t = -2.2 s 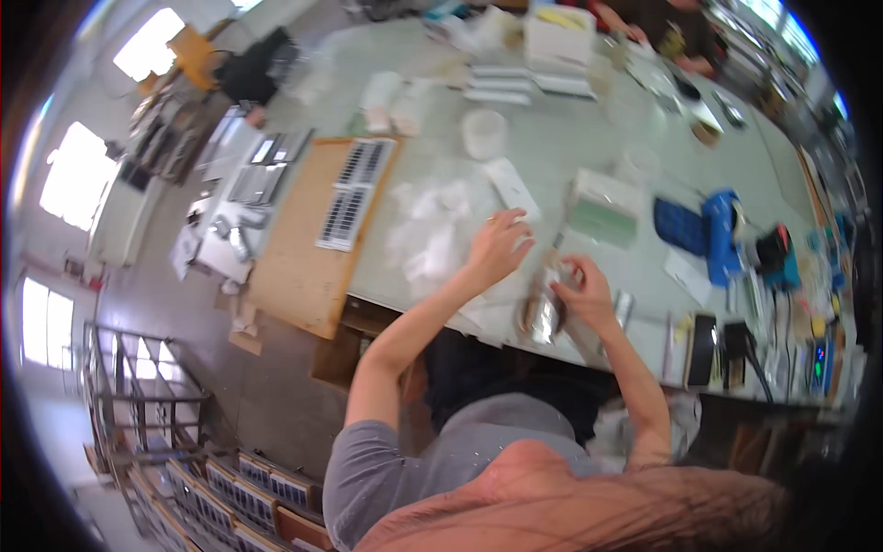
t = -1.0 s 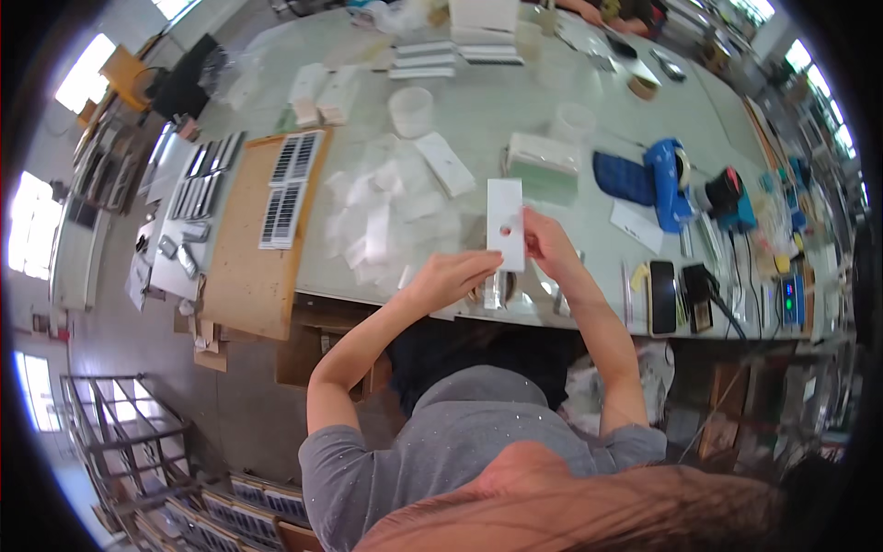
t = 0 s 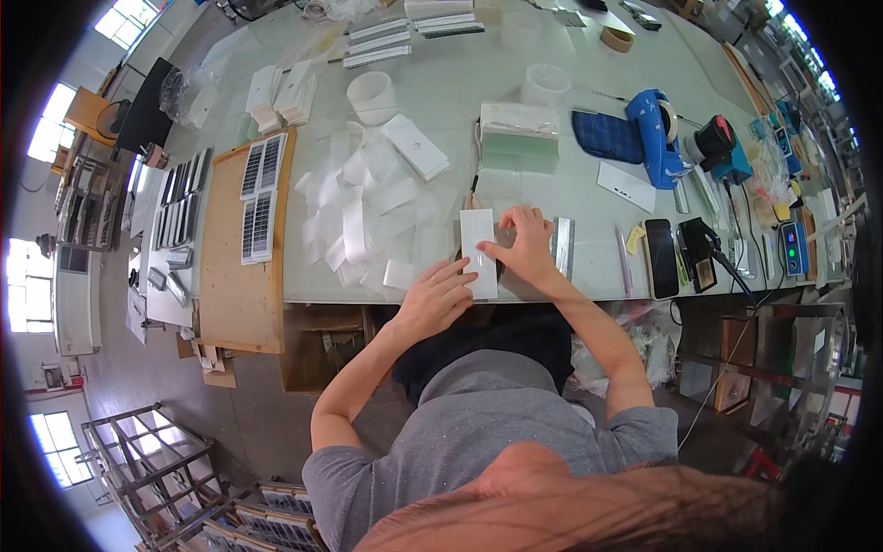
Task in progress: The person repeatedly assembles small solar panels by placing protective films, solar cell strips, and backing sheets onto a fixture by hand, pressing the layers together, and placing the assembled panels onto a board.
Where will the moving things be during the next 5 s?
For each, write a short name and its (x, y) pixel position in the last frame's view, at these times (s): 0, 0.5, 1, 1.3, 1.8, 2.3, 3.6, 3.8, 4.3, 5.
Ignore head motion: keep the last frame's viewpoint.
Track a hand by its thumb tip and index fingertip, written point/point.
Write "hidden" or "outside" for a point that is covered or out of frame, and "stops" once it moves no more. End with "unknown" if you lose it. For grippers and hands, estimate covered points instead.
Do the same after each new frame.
white-backed solar panel: (477, 254) (482, 239) (485, 246) (382, 235) (255, 228) (247, 230) stops
stack of solar cell strips: (377, 57) (377, 57) (377, 57) (377, 57) (377, 57) (377, 57) (362, 69) (354, 71) (373, 69) (552, 230)
left hand: (469, 301)/(469, 295) (465, 257)/(468, 239) (465, 243)/(476, 224) (363, 237)/(362, 218) (243, 230)/(242, 220) (409, 257)/(404, 221) (335, 69)/(339, 81) (331, 71)/(332, 79) (349, 58)/(350, 63) (520, 199)/(509, 194)
right hand: (483, 247)/(501, 231) (493, 244)/(495, 233) (486, 225)/(483, 216) (512, 222)/(508, 212) (513, 237)/(510, 230) (489, 176)/(490, 175) (385, 66)/(390, 56) (381, 63)/(391, 52) (397, 63)/(397, 51) (561, 227)/(560, 214)

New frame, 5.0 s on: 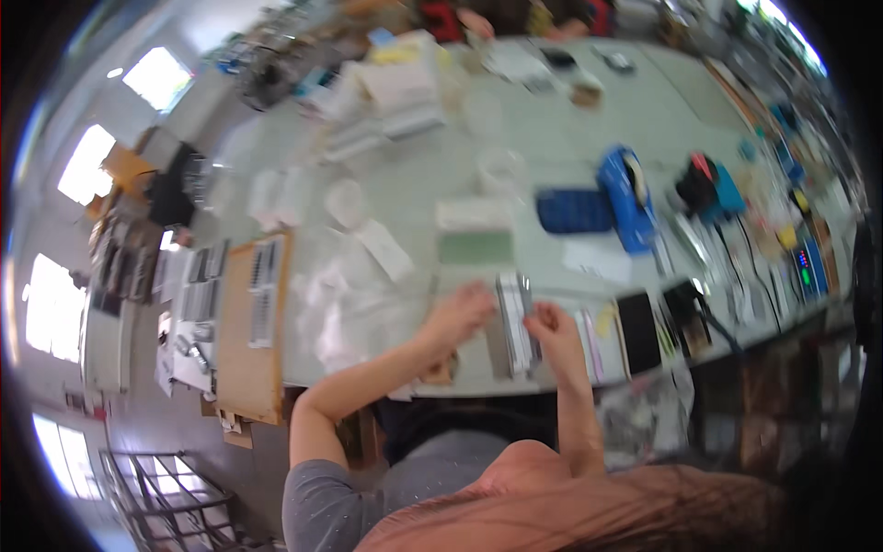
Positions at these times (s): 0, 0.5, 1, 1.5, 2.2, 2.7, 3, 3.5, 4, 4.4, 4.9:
stack of solar cell strips: (516, 323) (523, 345) stops
clear glass plate: hidden hidden hidden hidden hidden hidden (481, 240) (479, 277) (443, 344) (420, 367) (420, 367)
translucent protective film: hidden hidden hidden hidden hidden hidden (380, 370) (389, 365) (369, 352) (378, 368) (382, 362)
left hand: (484, 295)/(482, 288) (503, 355)/(493, 339) (524, 355)/(510, 338) (486, 384)/(486, 339) (275, 551)/outside (410, 422)/(401, 421) (363, 372)/(359, 376) (387, 362)/(388, 350) (355, 322)/(360, 320) (368, 333)/(377, 332) (369, 331)/(371, 327)
right hand: (526, 319)/(528, 305) (530, 345)/(541, 333) (539, 343)/(550, 334) (552, 338)/(562, 327) unknown

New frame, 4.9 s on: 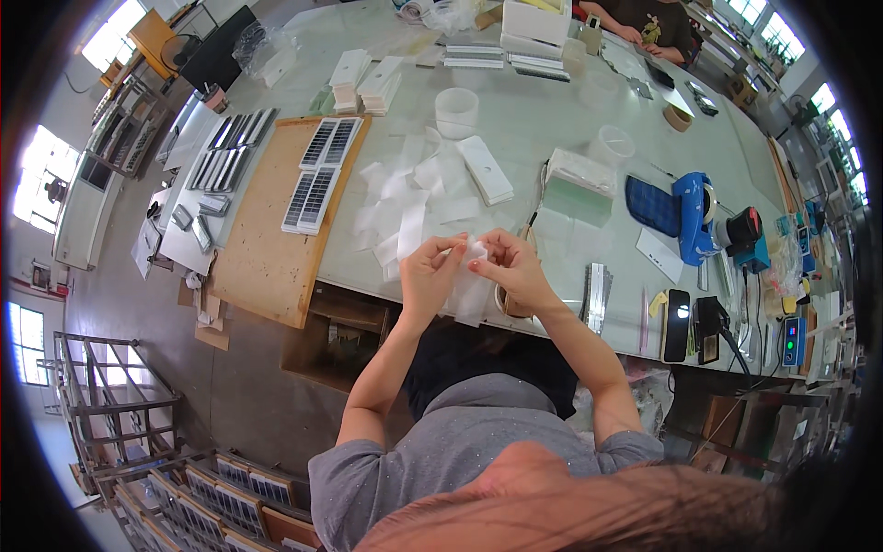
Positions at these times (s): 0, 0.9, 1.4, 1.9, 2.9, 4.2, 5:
translucent protective film: (470, 282) (479, 252) (509, 302) (519, 289) (517, 295) (518, 291) hidden
solar cell strip: hidden hidden hidden hidden hidden (573, 283) (517, 291)
left hand: (458, 246)/(461, 242) (378, 240)/(380, 237) (506, 329)/(492, 300) (502, 330)/(503, 326) (504, 344)/(504, 336) (503, 348)/(516, 329) (503, 350)/(515, 331)
right hand: (471, 265)/(473, 248) (471, 217)/(467, 204) (520, 282)/(528, 279) (528, 270)/(538, 268) (522, 280)/(530, 255) (582, 269)/(587, 250) (525, 269)/(529, 257)

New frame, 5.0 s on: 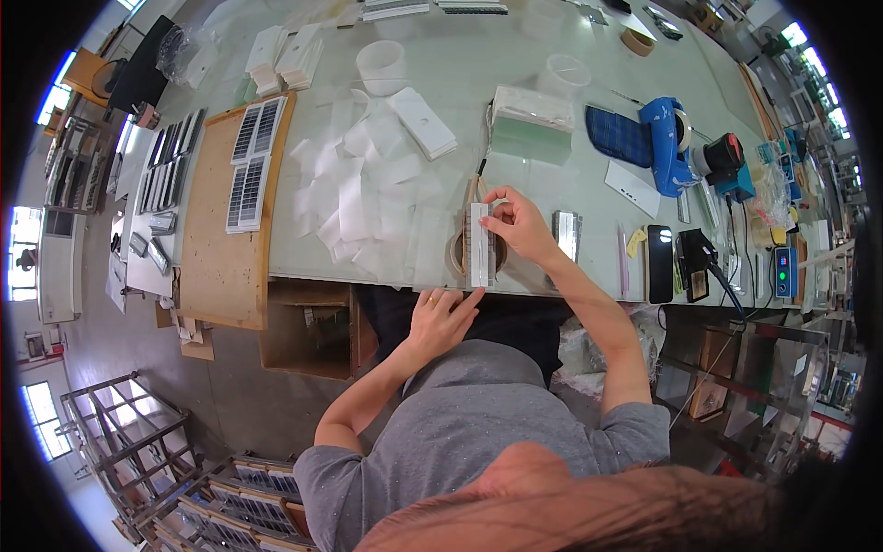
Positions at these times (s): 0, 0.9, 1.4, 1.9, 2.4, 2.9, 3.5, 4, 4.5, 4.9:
solar cell strip: (479, 244) (480, 245) (479, 246) (480, 245) (480, 246) (480, 245) (481, 248) (480, 277) hidden hidden
white-backed solar panel: (422, 121) (422, 121) (422, 121) (422, 121) (422, 121) (422, 121) (420, 123) (487, 219) (481, 245) (482, 245)
right hand: (483, 220)/(486, 205) (483, 221)/(487, 206) (480, 221)/(488, 204) (478, 222)/(488, 207) (477, 223)/(486, 208) (478, 222)/(487, 208) (477, 222)/(486, 217) (495, 203)/(492, 210) (484, 241)/(502, 239) (484, 241)/(503, 234)

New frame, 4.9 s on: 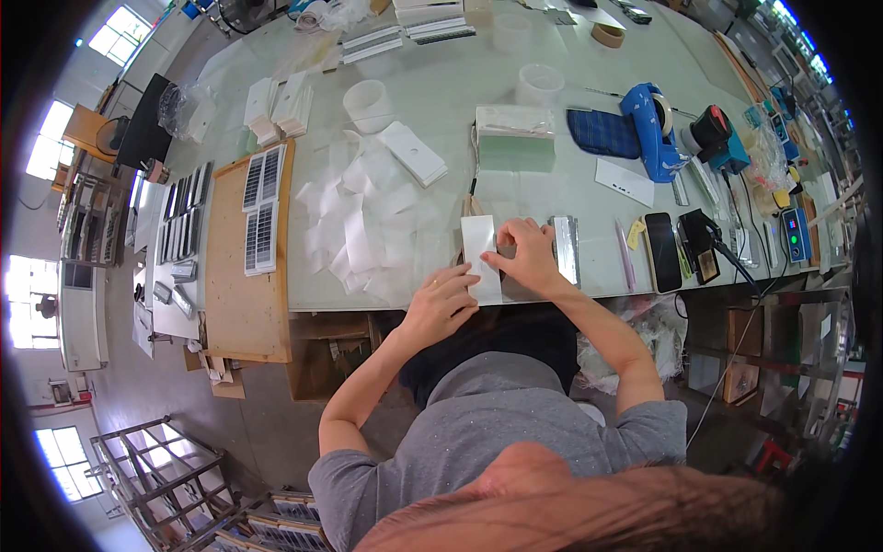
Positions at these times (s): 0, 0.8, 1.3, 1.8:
white-backed solar panel: (480, 259) (488, 262) (480, 273) (457, 293)
left hand: (475, 308)/(471, 303) (469, 255)/(483, 241) (448, 273)/(446, 274) (447, 294)/(446, 279)
right hand: (486, 257)/(503, 247) (497, 238)/(507, 226) (495, 247)/(513, 237) (509, 158)/(508, 146)

